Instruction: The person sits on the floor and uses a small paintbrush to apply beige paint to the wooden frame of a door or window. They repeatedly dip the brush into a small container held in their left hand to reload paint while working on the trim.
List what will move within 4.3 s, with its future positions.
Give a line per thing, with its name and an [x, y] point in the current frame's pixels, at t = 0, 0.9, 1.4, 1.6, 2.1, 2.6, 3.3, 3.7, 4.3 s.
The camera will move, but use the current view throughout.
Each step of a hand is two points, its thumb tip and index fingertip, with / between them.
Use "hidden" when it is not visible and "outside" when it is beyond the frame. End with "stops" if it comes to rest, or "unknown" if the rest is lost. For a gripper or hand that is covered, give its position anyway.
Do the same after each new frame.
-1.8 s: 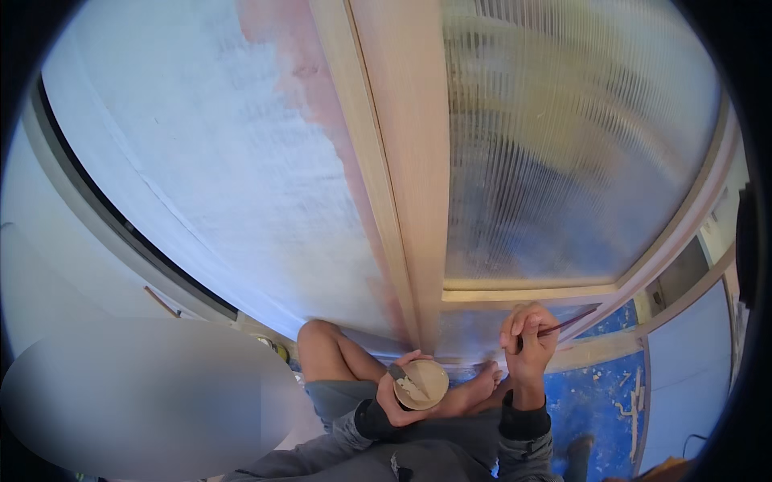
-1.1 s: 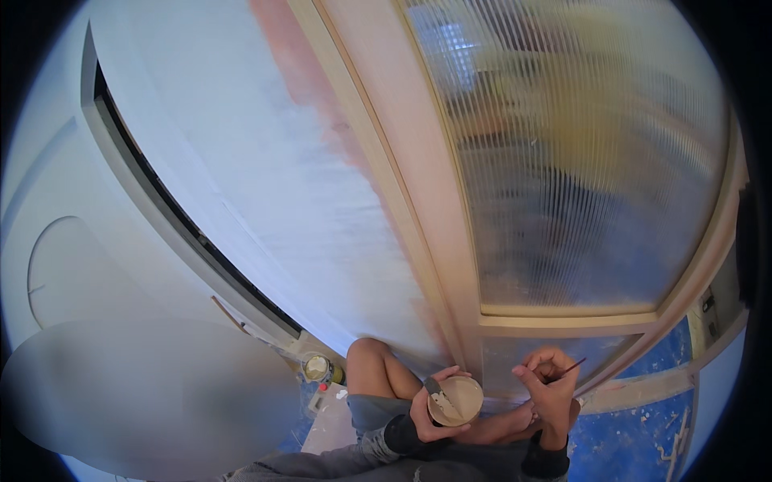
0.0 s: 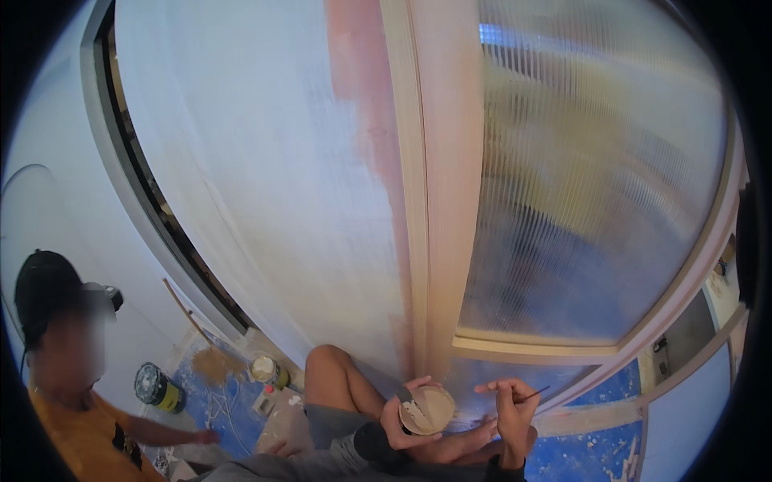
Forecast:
thin purple-handled paintbrush: [528, 396] [544, 369] [516, 380] [516, 376] [511, 371] [501, 372] [569, 234] [569, 212] [557, 204]
small cup of beige paint with a metal stirrer: [427, 410] [426, 389] [441, 391] [449, 396] [446, 396] [445, 393] [412, 385] [362, 398] [358, 401]
left hand: [438, 438]/[427, 378] [443, 418]/[424, 352] [458, 416]/[447, 353] [461, 420]/[453, 355] [461, 420]/[451, 356] [459, 418]/[446, 353] [431, 409]/[406, 353] [383, 413]/[350, 374] [376, 413]/[349, 384]
right hand: [493, 385]/[493, 388] [590, 337]/[530, 340] [475, 387]/[478, 379] [469, 386]/[475, 379] [463, 388]/[469, 380] [466, 393]/[471, 384] [558, 227]/[555, 206] [545, 195]/[537, 182] [533, 186]/[525, 172]

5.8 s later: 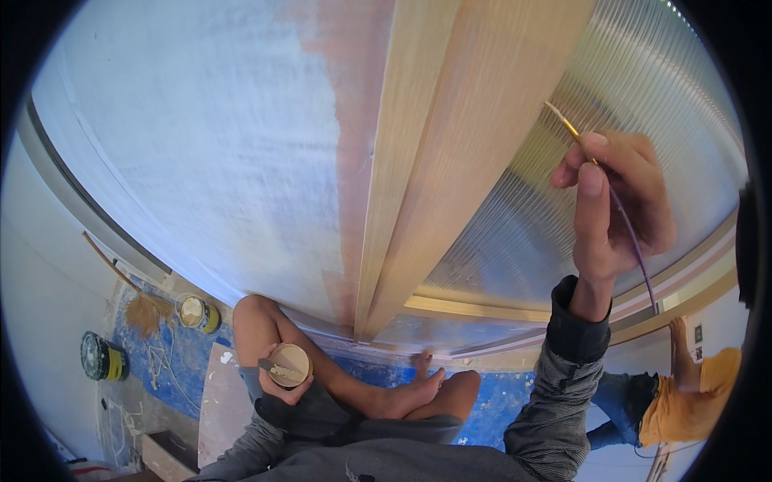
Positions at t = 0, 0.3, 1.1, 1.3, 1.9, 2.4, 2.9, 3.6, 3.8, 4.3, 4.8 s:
thin purple-handled paintbrush: [614, 196] [618, 198] [613, 208] [605, 222] [606, 211] [607, 223] [613, 209] [607, 228] [606, 225] [605, 218] [603, 228]
right hand: [588, 168]/[584, 132] [588, 167]/[584, 137] [581, 171]/[574, 147] [572, 179]/[565, 156] [571, 169]/[568, 151] [570, 170]/[568, 149] [578, 161]/[576, 140] [567, 181]/[561, 166] unknown

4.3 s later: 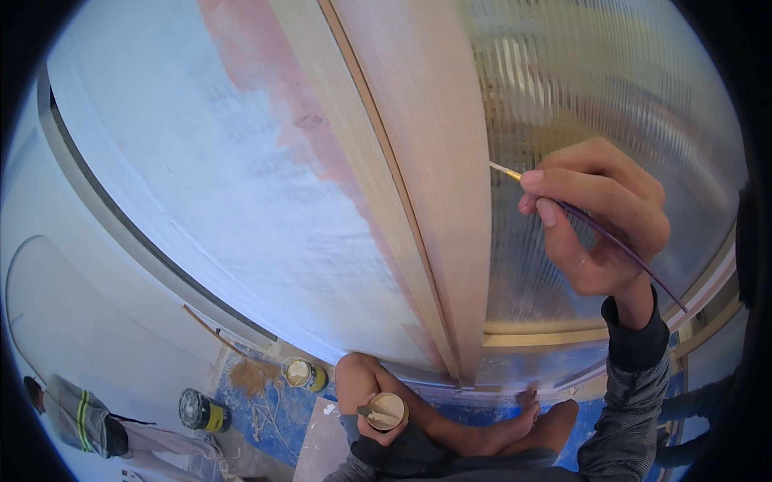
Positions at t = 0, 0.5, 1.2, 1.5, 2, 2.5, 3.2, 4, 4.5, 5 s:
thin purple-handled paintbrush: [595, 224] [596, 235] [598, 237] [594, 225] [601, 234] [597, 212] [564, 389] [541, 436] [530, 417] [529, 410]
small cup of beige paint with a metal stirrer: [386, 412] [385, 412] [386, 412] [388, 412] [387, 412] [387, 412] [397, 415] [470, 443] [476, 429] [474, 424]
left hand: [406, 422]/[376, 396] [406, 422]/[377, 397] [406, 422]/[378, 398] [407, 422]/[380, 398] [407, 422]/[379, 397] [408, 422]/[379, 396] [418, 427]/[389, 395] [482, 466]/[471, 410] [484, 452]/[474, 395] [487, 446]/[474, 394]
right hand: [557, 195]/[535, 178] [554, 208]/[527, 195] [554, 205]/[524, 197] [549, 200]/[526, 187] [554, 203]/[528, 191] [552, 186]/[528, 171] [540, 382]/[541, 376] [494, 440]/[498, 433] [490, 425]/[494, 419] [501, 422]/[501, 414]

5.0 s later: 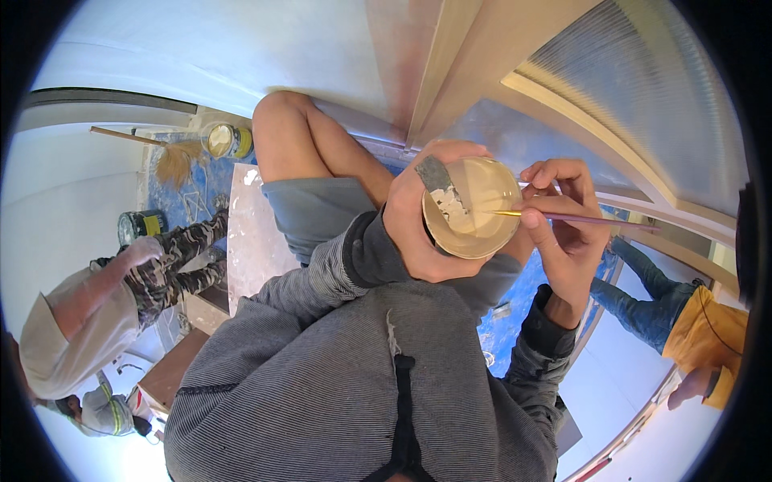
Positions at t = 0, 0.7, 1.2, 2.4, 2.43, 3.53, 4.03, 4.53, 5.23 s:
thin purple-handled paintbrush: [567, 217] [657, 225] [643, 196] [646, 217] [646, 218] [648, 192] [646, 181] [642, 165] [634, 169]
small cup of beige paint with a metal stirrer: [472, 207] [454, 240] [445, 234] [444, 245] [445, 246] [441, 234] [439, 227] [434, 219] [427, 222]
left hand: [487, 252]/[478, 155] [470, 275]/[456, 192] [463, 266]/[446, 188] [462, 275]/[446, 200] [463, 277]/[445, 200] [460, 267]/[442, 187] [458, 262]/[438, 179] [456, 254]/[433, 169] [448, 258]/[424, 174]
right hand: [518, 219]/[521, 205] [636, 194]/[644, 184] [615, 164]/[618, 152] [618, 182]/[622, 176] [618, 182]/[622, 176] [619, 154]/[621, 145] [616, 144]/[619, 134] [611, 126]/[616, 115] [599, 131]/[602, 118]

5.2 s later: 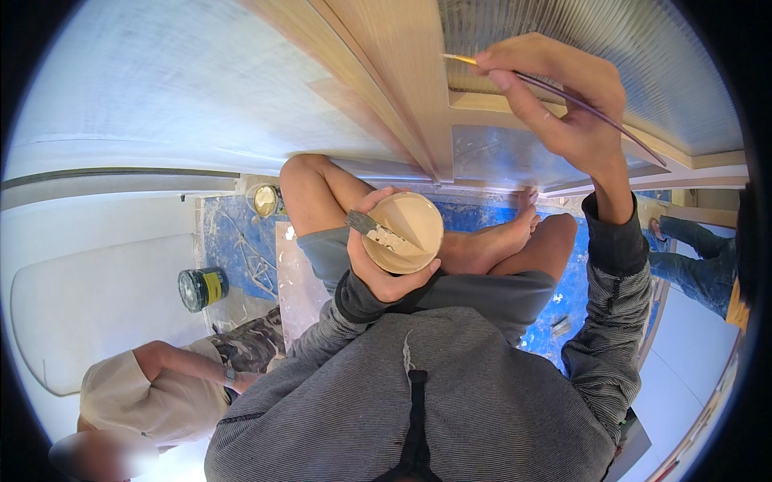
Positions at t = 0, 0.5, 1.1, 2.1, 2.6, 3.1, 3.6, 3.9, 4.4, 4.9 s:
thin purple-handled paintbrush: [562, 95] [556, 95] [558, 104] [555, 97] [552, 92] [550, 102] [547, 104] [547, 106] [543, 92] [541, 86]
right hand: [502, 77]/[487, 61] [506, 79]/[491, 60] [504, 84]/[490, 72] [502, 73]/[487, 57] [495, 70]/[484, 56] [492, 82]/[482, 70] [490, 83]/[479, 72] [487, 82]/[478, 73] [482, 70]/[474, 58] [482, 63]/[472, 50]

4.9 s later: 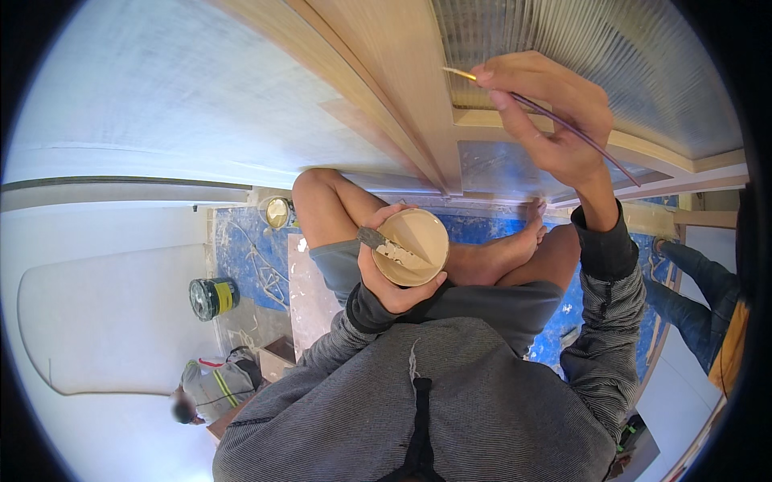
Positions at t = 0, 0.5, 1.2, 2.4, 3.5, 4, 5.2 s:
thin purple-handled paintbrush: [551, 116] [545, 122] [541, 118] [542, 123] [536, 127] [534, 123] [531, 119]
right hand: [497, 93]/[487, 81] [491, 97]/[477, 87] [489, 96]/[473, 87] [485, 99]/[470, 89] [482, 110]/[471, 101] [478, 105]/[468, 94] [477, 101]/[465, 90]

